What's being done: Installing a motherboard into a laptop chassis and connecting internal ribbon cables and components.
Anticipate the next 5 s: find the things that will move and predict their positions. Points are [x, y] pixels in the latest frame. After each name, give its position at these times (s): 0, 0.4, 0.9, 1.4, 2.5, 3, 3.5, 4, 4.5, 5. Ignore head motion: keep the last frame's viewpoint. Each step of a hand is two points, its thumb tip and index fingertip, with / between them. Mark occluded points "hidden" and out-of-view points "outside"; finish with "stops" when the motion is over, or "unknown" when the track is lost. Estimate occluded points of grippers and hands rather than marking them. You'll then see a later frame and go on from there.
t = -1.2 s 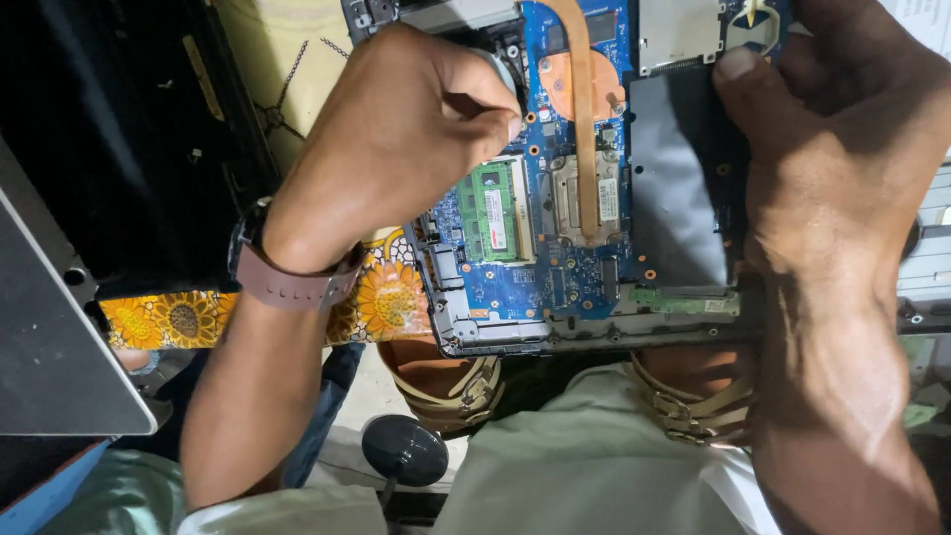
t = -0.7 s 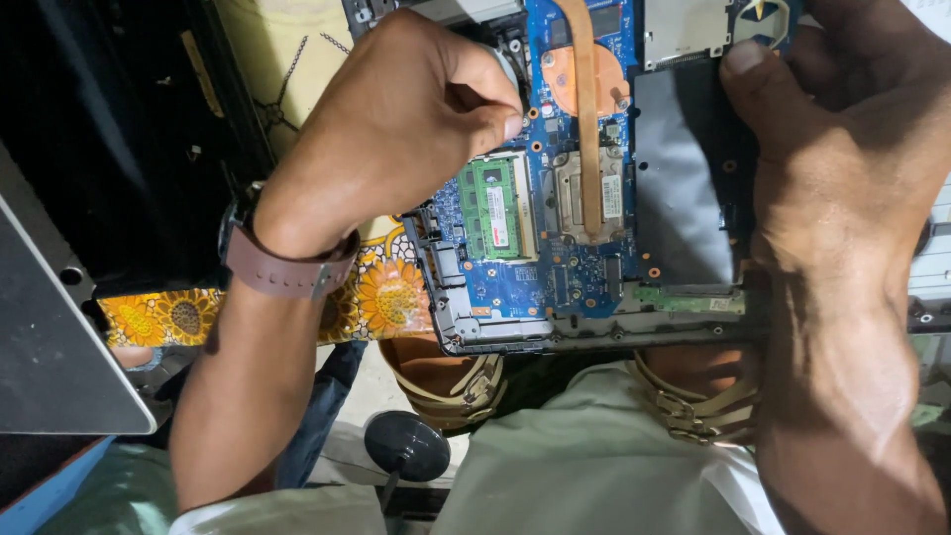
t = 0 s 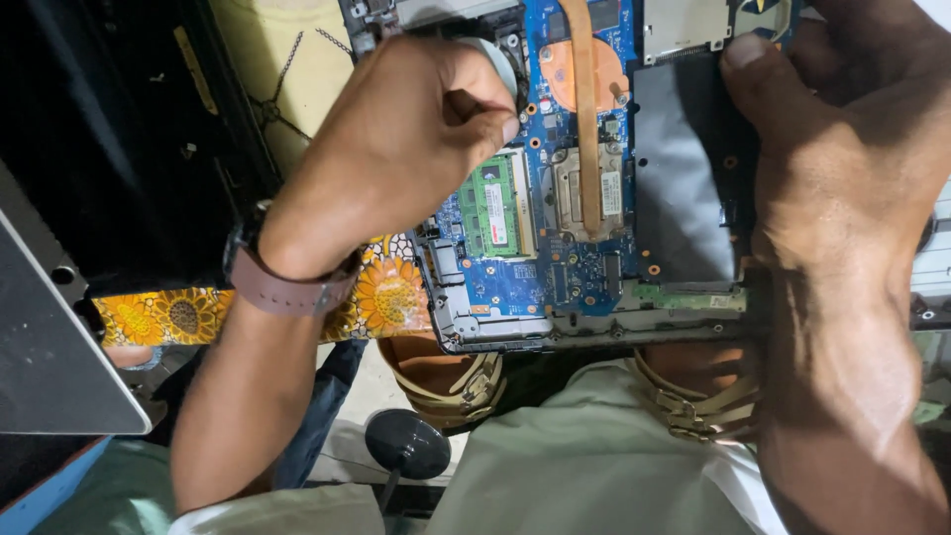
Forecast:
left hand: [501, 121]/[485, 151] [494, 128]/[496, 150] [502, 128]/[515, 139] [508, 135]/[509, 135] [520, 130]/[496, 159] [494, 147]/[510, 146] [533, 123]/[486, 158] [528, 123]/[489, 159] [522, 128]/[499, 152] [529, 130]/[499, 152]
right hand: [732, 44]/[786, 72] [724, 51]/[740, 5] [734, 47]/[761, 17] [729, 51]/outside [731, 49]/outside [732, 48]/outside [738, 51]/outside [734, 46]/[783, 1] [736, 48]/[787, 7] [735, 48]/outside

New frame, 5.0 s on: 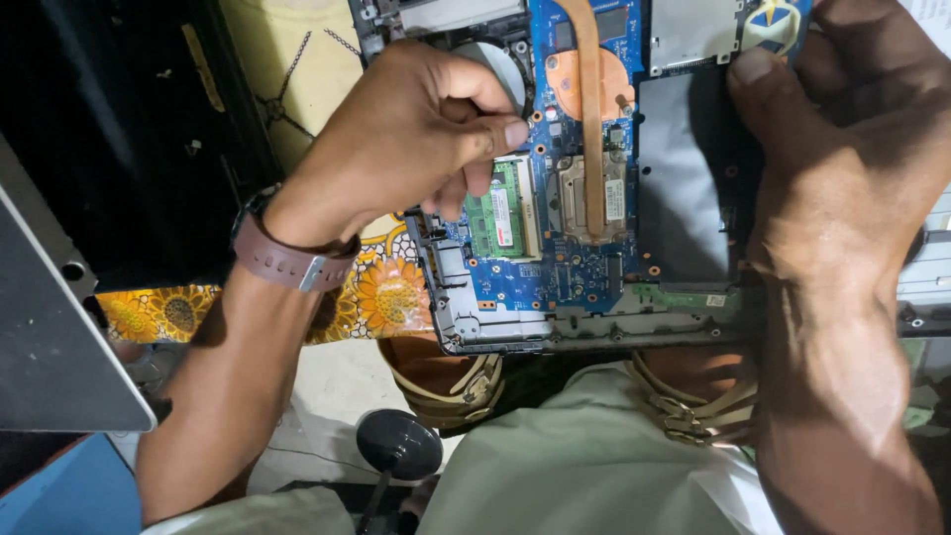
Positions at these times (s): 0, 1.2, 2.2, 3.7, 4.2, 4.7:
left hand: [533, 135]/[503, 157] [532, 143]/[511, 155] [494, 131]/[528, 141] [544, 327]/[514, 139] [562, 290]/[519, 135] [505, 139]/[525, 130]
right hand: [737, 62]/[779, 12] [734, 56]/[769, 4] [748, 58]/outside [750, 179]/[817, 15] [711, 308]/[713, 193] [745, 268]/[732, 200]

